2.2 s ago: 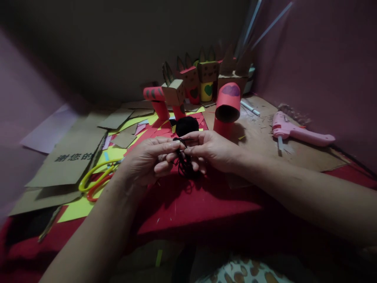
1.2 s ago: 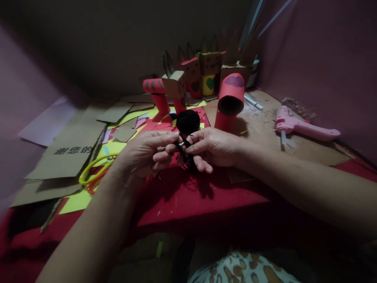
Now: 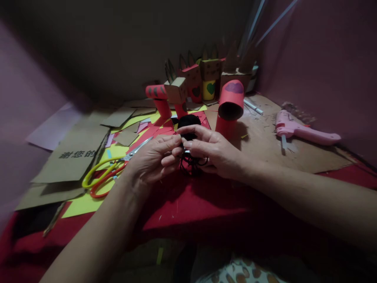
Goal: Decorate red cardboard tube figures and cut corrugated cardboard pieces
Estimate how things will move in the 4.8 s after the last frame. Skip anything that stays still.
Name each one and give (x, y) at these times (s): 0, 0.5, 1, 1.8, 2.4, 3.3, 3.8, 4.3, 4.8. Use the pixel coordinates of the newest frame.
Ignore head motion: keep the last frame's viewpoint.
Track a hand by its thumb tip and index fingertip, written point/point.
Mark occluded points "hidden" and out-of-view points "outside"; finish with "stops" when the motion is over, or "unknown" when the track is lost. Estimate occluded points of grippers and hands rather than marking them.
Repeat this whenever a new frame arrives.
black yarn bundle: (189, 159) (194, 156) (189, 159) (183, 158) (184, 156) (192, 164) stops
left hand: (185, 138)/(185, 146) (190, 141)/(190, 145) (188, 141)/(190, 137) (172, 125)/(169, 133) (172, 119)/(168, 124) (187, 128)/(186, 132) (188, 126)/(187, 130) (189, 125)/(190, 132) (188, 127)/(190, 135)
right hand: (182, 145)/(178, 135) (184, 133)/(184, 138) (178, 145)/(189, 154) (180, 150)/(180, 158) (181, 156)/(184, 164) (173, 152)/(164, 129) (178, 155)/(172, 157) (183, 154)/(175, 154) (181, 152)/(171, 146)

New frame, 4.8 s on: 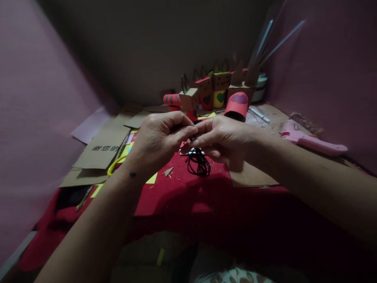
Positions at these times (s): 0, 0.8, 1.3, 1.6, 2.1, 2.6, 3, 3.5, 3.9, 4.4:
black yarn bundle: (198, 160) (194, 154) (192, 155) (192, 155) (192, 162) (191, 158) (194, 157) stops
left hand: (196, 129)/(198, 136) (190, 126)/(188, 134) (187, 145)/(188, 147) (189, 139)/(188, 142) (198, 142)/(196, 141) (194, 142)/(192, 142) (196, 144)/(193, 152) (196, 148)/(195, 154) (195, 149)/(192, 154) (197, 143)/(196, 146)
right hand: (190, 149)/(182, 144) (190, 130)/(195, 134) (194, 135)/(197, 138) (194, 142)/(197, 144) (189, 151)/(190, 152) (192, 143)/(196, 149) (191, 141)/(198, 147) (192, 138)/(198, 143) (192, 142)/(198, 144) (195, 137)/(199, 141)

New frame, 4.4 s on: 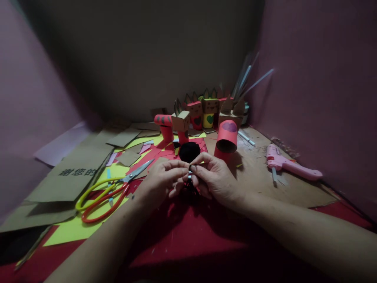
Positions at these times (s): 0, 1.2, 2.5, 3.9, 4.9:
left hand: (190, 169)/(189, 173) (190, 189)/(185, 195) (183, 177)/(179, 178) (190, 178)/(187, 181) (195, 178)/(193, 178)
right hand: (189, 165)/(193, 169) (192, 162)/(198, 163) (187, 171)/(195, 166) (186, 173)/(195, 173) (195, 173)/(198, 173)

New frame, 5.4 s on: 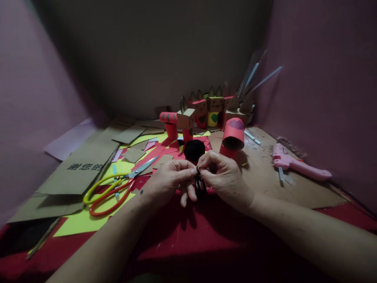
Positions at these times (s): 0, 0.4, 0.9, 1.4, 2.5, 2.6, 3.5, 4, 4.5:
left hand: (201, 171)/(198, 178) (188, 169)/(193, 166) (194, 171)/(195, 174) (179, 172)/(184, 174) (190, 164)/(191, 167) (191, 166)/(192, 169) (198, 168)/(198, 171) (202, 165)/(196, 168) (198, 163)/(193, 167)
right hand: (201, 170)/(204, 171) (200, 168)/(203, 169) (198, 165)/(202, 166) (199, 163)/(205, 163) (201, 160)/(194, 151) (199, 164)/(192, 158) (197, 163)/(201, 166) (197, 162)/(201, 165) (194, 169)/(184, 154)

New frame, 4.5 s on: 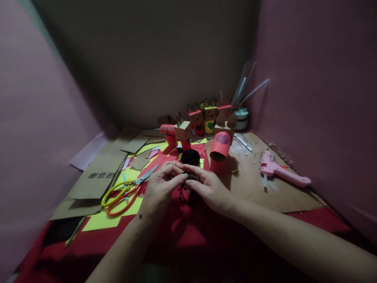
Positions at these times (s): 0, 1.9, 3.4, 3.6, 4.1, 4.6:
black yarn bundle: (187, 190) (178, 186) (171, 193) (172, 194) (174, 186) (170, 179)
scissors with red and yellow handles: (131, 187) hidden hidden (133, 166) (131, 167) (127, 194)
right hand: (184, 181)/(177, 167) (175, 186)/(176, 187) (169, 199)/(172, 206) (171, 199)/(171, 207) (173, 181)/(177, 188) (174, 168)/(175, 172)

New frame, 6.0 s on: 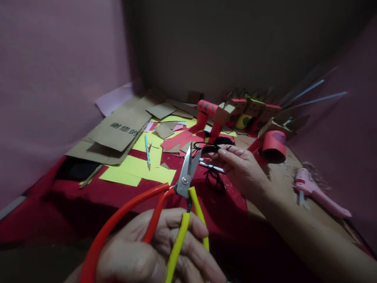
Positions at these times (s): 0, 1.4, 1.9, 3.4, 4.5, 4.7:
black yarn bundle: (213, 161) (211, 156) (211, 157) (210, 168) (218, 184) (225, 188)
scissors with red and yellow handles: (180, 200) (179, 206) (180, 202) (181, 207) (169, 162) (171, 163)
left hand: (178, 254)/(204, 235) (169, 282)/(205, 237) (175, 265)/(207, 221) (189, 255)/(203, 238) (176, 172)/(172, 169) (226, 197)/(229, 176)
right hand: (218, 148)/(216, 152) (216, 144)/(216, 145) (216, 146)/(217, 149) (219, 158)/(219, 164) (226, 188)/(233, 198) (231, 193)/(239, 204)

